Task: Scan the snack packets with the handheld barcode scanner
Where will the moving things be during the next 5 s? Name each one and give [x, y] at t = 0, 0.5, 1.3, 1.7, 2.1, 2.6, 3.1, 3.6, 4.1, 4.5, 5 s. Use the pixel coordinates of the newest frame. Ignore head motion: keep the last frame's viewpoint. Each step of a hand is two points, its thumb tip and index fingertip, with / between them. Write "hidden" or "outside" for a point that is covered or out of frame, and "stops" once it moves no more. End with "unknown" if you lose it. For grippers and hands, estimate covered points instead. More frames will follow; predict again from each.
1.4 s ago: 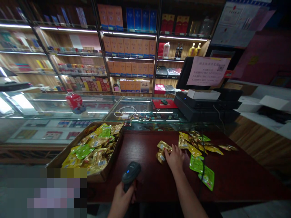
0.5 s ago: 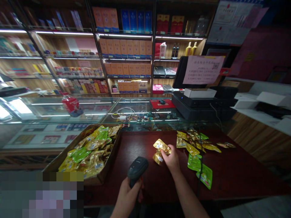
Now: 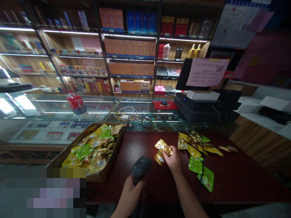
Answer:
black handheld barcode scanner: [141, 169] [134, 172] [132, 173] [135, 173] [145, 179] [144, 179] [135, 176] [134, 176] [135, 175] [142, 173] [144, 172]
pair of gold snack packets: [162, 150] [163, 149] [161, 155] [161, 154] [163, 153] [162, 153] [129, 138] hidden hidden hidden hidden
gold snack packet: [183, 144] [183, 144] [183, 144] [183, 144] [183, 144] [183, 144] [183, 144] [183, 145] [163, 149] stops
left hand: [147, 178]/[144, 185] [139, 179]/[138, 187] [136, 181]/[136, 187] [141, 181]/[138, 188] [149, 191]/[148, 190] [147, 194]/[147, 192] [139, 184]/[137, 187] [139, 184]/[137, 188] [139, 185]/[138, 187] [145, 185]/[144, 188] [149, 183]/[146, 189]
right hand: [165, 150]/[169, 147] [165, 149]/[169, 146] [161, 149]/[165, 146] [160, 153]/[166, 148] [167, 150]/[168, 149] [166, 150]/[169, 149] [129, 133]/[131, 133] [170, 140]/[172, 134] [165, 149]/[167, 143] [165, 150]/[164, 144] [165, 150]/[164, 144]

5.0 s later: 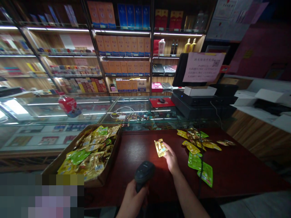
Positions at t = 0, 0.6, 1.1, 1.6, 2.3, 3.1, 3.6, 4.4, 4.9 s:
black handheld barcode scanner: [144, 174] [145, 172] [145, 171] [148, 168] [153, 160] [138, 168] [131, 171] [133, 170] [133, 169]
gold snack packet: [161, 148] [160, 148] [160, 148] [159, 148] [159, 147] [161, 148] [110, 130] hidden hidden
yellow snack packet: [192, 147] [192, 147] [192, 147] [192, 147] [192, 147] [192, 147] [192, 147] [162, 151] [154, 156]
left hand: [149, 185]/[147, 191] [150, 183]/[148, 188] [150, 181]/[148, 187] [152, 178]/[151, 183] [157, 168]/[157, 168] [144, 173]/[144, 182] [135, 174]/[140, 184] [138, 174]/[141, 183] [138, 174]/[140, 182]
right hand: [164, 150]/[163, 143] [164, 150]/[162, 144] [164, 150]/[162, 144] [165, 150]/[162, 143] [164, 151]/[162, 143] [164, 150]/[163, 143] [115, 128]/[114, 123] [167, 148]/[167, 145] [152, 158]/[154, 155]

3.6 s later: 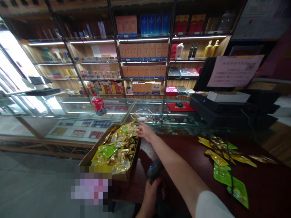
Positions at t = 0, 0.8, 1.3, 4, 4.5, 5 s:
black handheld barcode scanner: [154, 170] [158, 169] [157, 169] [154, 171] [154, 168] [163, 168]
yellow snack packet: [217, 159] [182, 155] [174, 159] hidden hidden hidden
green snack packet: [222, 174] [222, 174] [222, 174] [205, 162] [185, 161] [180, 158]
left hand: [160, 174]/[163, 184] [163, 175]/[165, 184] [163, 175]/[164, 182] [159, 174]/[161, 183] [160, 172]/[161, 183] [169, 175]/[169, 183]
right hand: [138, 128]/[137, 122] [189, 153]/[187, 150] [173, 162]/[175, 158] [196, 165]/[202, 159] [188, 160]/[196, 152] [179, 159]/[182, 156]

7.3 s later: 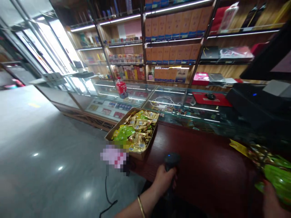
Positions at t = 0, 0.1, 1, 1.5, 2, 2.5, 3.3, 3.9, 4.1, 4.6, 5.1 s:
black handheld barcode scanner: [171, 162] [171, 162] [172, 159] [170, 159] [172, 161] [174, 163] [163, 158] [164, 157] [165, 157] [166, 158] [175, 144]
green snack packet: hidden hidden [189, 146] [187, 148] [193, 145] [192, 145] [153, 130] [138, 132] stops
yellow snack packet: [239, 148] [239, 148] [239, 148] [239, 148] [239, 148] [239, 148] [239, 148] [236, 141] [204, 145] [198, 150] [191, 157]
left hand: [176, 167]/[175, 175] [176, 168]/[175, 174] [178, 168]/[176, 173] [177, 169]/[174, 174] [178, 172]/[176, 177] [177, 174]/[176, 177] [168, 163]/[165, 169] [170, 164]/[166, 171] [171, 164]/[167, 171] [173, 166]/[169, 173] [187, 156]/[179, 155]

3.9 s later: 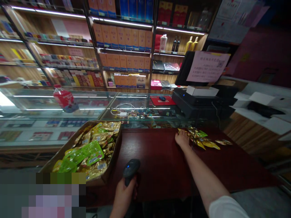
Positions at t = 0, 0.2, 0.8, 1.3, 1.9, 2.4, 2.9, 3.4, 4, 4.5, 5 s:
black handheld barcode scanner: [131, 170] [131, 170] [133, 170] [138, 152] [142, 157] [138, 158] [132, 164] [143, 178] [130, 175] stops
yellow snack packet: [182, 131] [164, 142] [160, 149] [154, 159] [154, 165] [153, 174] [154, 162] [156, 160] [117, 146] [96, 139] [96, 139]
left hand: [137, 175]/[135, 184] [138, 174]/[136, 184] [140, 176]/[137, 186] [150, 159]/[144, 161] [149, 168]/[146, 163] [148, 168]/[144, 169] [142, 168]/[139, 174] [146, 189]/[143, 194] [136, 178]/[135, 185] stops
right hand: [177, 133]/[180, 129] [164, 144]/[162, 141] [160, 150]/[165, 143] [153, 161]/[155, 156] [153, 168]/[150, 167] [149, 171]/[150, 168] [156, 160]/[153, 160] [157, 158]/[155, 157] [117, 144]/[119, 138] [168, 133]/[170, 129] [188, 133]/[191, 132]

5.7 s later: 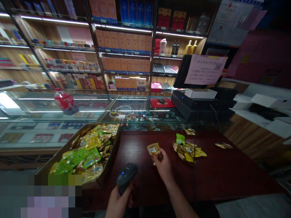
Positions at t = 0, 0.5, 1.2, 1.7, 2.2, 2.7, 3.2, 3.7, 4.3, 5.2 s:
black handheld barcode scanner: [126, 177] [129, 177] [133, 175] [135, 172] [137, 170] [136, 172] [130, 175] [136, 169] [141, 161] [136, 168]
gold snack packet: [154, 152] [151, 156] [150, 156] [150, 157] [151, 157] [150, 157] [150, 157] [150, 157] [150, 156] [155, 155]
left hand: [134, 181]/[132, 190] [136, 184]/[132, 195] [140, 182]/[137, 188] [143, 177]/[138, 186] [143, 177]/[140, 181] [143, 179]/[139, 187] [138, 184]/[134, 193] [143, 175]/[139, 182] [147, 166]/[144, 173] [144, 175]/[138, 181]
right hand: [156, 154]/[158, 148] [150, 160]/[152, 155] [150, 160]/[152, 155] [149, 161]/[151, 156] [149, 160]/[151, 155] [150, 161]/[151, 155] [150, 161]/[152, 156] [149, 161]/[151, 156] [150, 161]/[151, 155] [154, 160]/[157, 153]

